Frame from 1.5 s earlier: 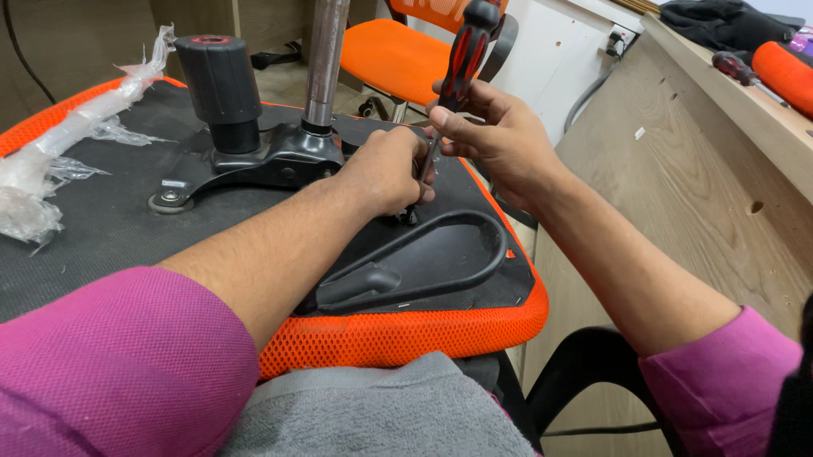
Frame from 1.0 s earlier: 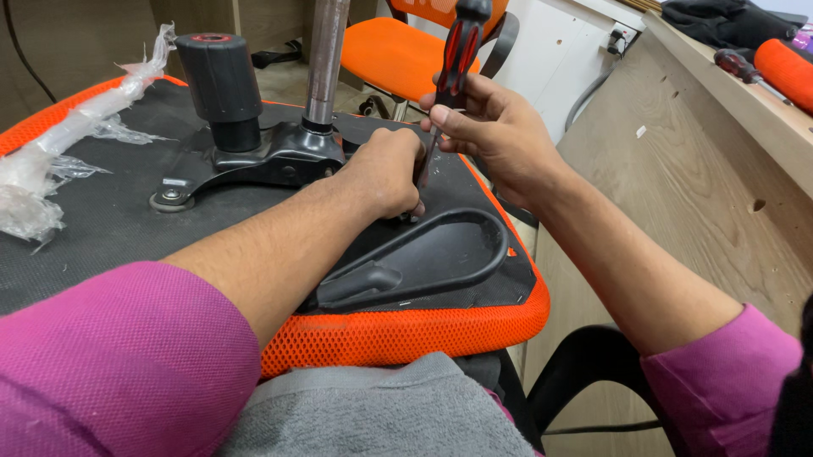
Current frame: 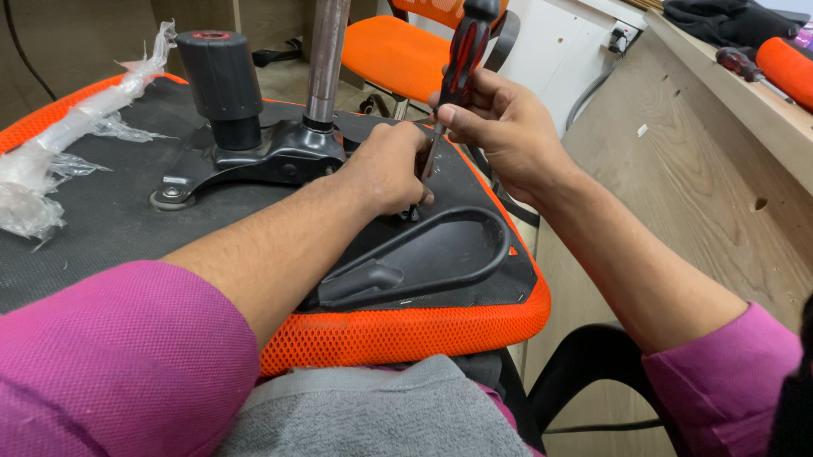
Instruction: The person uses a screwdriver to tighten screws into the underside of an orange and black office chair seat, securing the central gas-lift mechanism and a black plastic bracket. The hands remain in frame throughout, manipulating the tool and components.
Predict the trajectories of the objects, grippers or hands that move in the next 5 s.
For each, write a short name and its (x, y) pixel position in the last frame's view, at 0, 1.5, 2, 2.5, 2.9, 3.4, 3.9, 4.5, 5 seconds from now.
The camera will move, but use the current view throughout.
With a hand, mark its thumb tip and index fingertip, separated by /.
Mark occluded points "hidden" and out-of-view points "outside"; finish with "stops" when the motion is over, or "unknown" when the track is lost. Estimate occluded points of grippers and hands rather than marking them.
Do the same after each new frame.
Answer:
left hand: (429, 200)/(426, 170) (427, 184)/(426, 174) (428, 177)/(429, 175) (425, 192)/(425, 177) (429, 200)/(421, 179) (419, 188)/(422, 181) stops
right hand: (443, 111)/(439, 82) (437, 118)/(439, 89) (440, 121)/(436, 85) (444, 117)/(436, 84) (441, 117)/(439, 85) (438, 112)/(438, 103) (438, 120)/(436, 98) (434, 121)/(437, 107) (433, 115)/(432, 97)

